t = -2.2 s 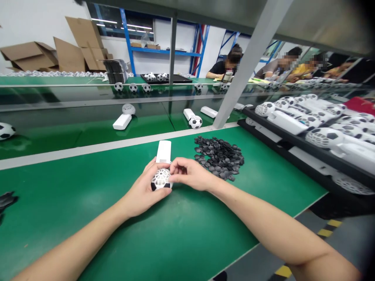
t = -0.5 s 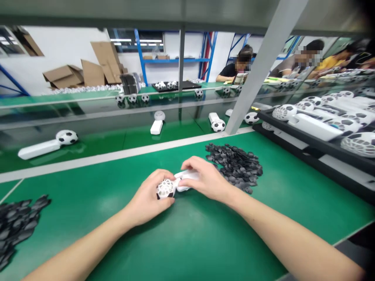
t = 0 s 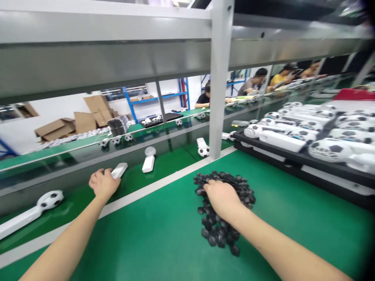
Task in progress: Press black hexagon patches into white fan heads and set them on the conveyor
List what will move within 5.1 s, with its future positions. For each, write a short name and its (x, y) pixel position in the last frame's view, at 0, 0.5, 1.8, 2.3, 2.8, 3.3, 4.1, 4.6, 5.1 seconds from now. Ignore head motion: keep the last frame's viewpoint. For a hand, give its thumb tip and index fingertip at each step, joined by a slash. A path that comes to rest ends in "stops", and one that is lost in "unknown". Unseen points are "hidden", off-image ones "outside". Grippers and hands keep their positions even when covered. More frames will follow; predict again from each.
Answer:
white soccer-ball handheld fan: (115, 173) (128, 184) stops
white soccer-ball handheld fan: (149, 159) (152, 157) (164, 226) (167, 229) (168, 229) (167, 229) (162, 230) stops
black hexagon patch: hidden hidden (181, 207) (175, 226) hidden hidden hidden hidden hidden
left hand: (122, 174)/(114, 169) (154, 166)/(148, 161) (171, 247)/(158, 211) (170, 248)/(161, 209) (175, 251)/(164, 213) (172, 244)/(166, 217) (148, 245)/(170, 216) (161, 256)/(171, 216) (181, 258)/(170, 216)
right hand: (214, 191)/(207, 192) (218, 195)/(208, 192) (181, 210)/(177, 206) (178, 228)/(173, 226) (173, 246)/(174, 250) (171, 249)/(181, 239) (202, 204)/(197, 206) (183, 219)/(180, 221) (177, 248)/(172, 252)

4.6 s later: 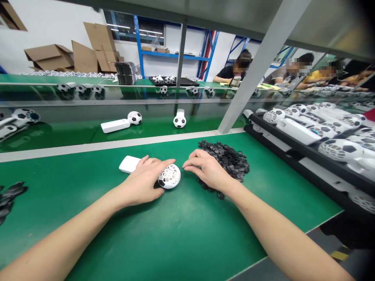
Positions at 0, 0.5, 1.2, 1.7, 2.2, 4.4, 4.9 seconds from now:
white soccer-ball handheld fan: (163, 174) (163, 173) (164, 173) (164, 173) (164, 175) hidden (168, 165)
left hand: (162, 186)/(176, 162) (180, 189)/(174, 163) (179, 187)/(175, 164) (178, 188)/(174, 165) (177, 191)/(177, 167) unknown
right hand: (187, 166)/(183, 168) (180, 182)/(175, 183) (177, 181)/(178, 185) (178, 180)/(179, 181) (188, 158)/(187, 156) unknown

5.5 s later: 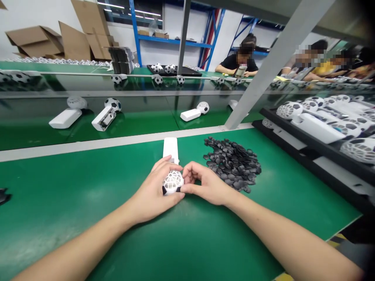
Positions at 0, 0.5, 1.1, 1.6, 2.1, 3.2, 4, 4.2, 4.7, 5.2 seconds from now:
white soccer-ball handheld fan: (172, 168) (175, 169) (170, 174) (170, 169) (175, 176) (176, 178) (172, 107) stops
white soccer-ball handheld fan: (69, 114) (69, 114) (69, 114) (69, 114) (69, 114) (69, 114) (138, 107) (141, 106) (140, 166) (166, 173)
left hand: (178, 192)/(184, 173) (179, 189)/(184, 174) (170, 198)/(179, 174) (164, 189)/(169, 165) (163, 190)/(174, 168) (172, 188)/(179, 171) (140, 109)/(135, 106) (142, 112)/(136, 110) (132, 181)/(129, 159) (177, 174)/(167, 156)
right hand: (180, 191)/(185, 179) (179, 188)/(184, 182) (206, 156)/(203, 157) (208, 158)/(207, 160) (185, 180)/(178, 182) (173, 183)/(178, 184) (206, 155)/(205, 147) (213, 154)/(209, 154) (207, 158)/(208, 158) (208, 161)/(206, 162)

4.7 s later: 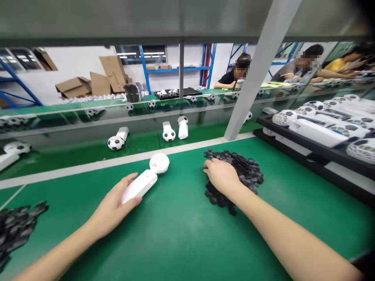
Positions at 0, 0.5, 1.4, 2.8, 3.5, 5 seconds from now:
white soccer-ball handheld fan: (145, 180) (163, 185) (166, 189) (171, 192) (164, 191) (168, 182)
left hand: (138, 193)/(137, 174) (176, 185)/(168, 170) (178, 195)/(175, 172) (168, 195)/(180, 174) (186, 204)/(178, 176) (179, 203)/(184, 182)
right hand: (207, 169)/(208, 170) (207, 173)/(206, 174) (188, 185)/(184, 183) (208, 174)/(208, 175) (187, 193)/(186, 193) (194, 177)/(192, 177)

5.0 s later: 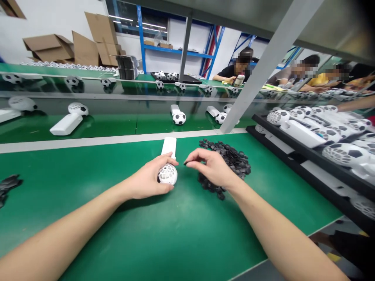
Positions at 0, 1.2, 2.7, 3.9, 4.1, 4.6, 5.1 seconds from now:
left hand: (171, 186)/(178, 166) (175, 191)/(177, 153) (176, 177)/(178, 163) (169, 176)/(165, 159) (162, 179)/(168, 160) (161, 180)/(170, 162) (163, 181)/(170, 162)
right hand: (189, 162)/(187, 162) (169, 182)/(173, 171) (172, 178)/(172, 168) (202, 153)/(198, 155) (191, 161)/(186, 162) (180, 172)/(177, 173) (175, 176)/(172, 177)

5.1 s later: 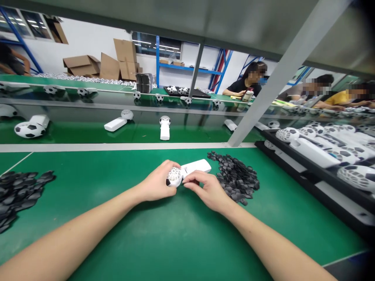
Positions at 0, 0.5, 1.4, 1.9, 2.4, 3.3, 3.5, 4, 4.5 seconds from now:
white soccer-ball handheld fan: (184, 173) (184, 170) (182, 113) (183, 120) (184, 128) stops
white soccer-ball handheld fan: (118, 121) (118, 121) (118, 121) (141, 149) (162, 173) (172, 177) (172, 177) (171, 176) (181, 173)
left hand: (174, 188)/(182, 171) (179, 184)/(182, 170) (165, 125)/(160, 123) unknown
right hand: (186, 184)/(183, 185) (182, 181)/(182, 183) (226, 163)/(228, 157) (227, 173)/(227, 164) (229, 166)/(221, 165) (199, 171)/(196, 167) (194, 182)/(183, 184) (179, 185)/(179, 170) (177, 186)/(176, 165)

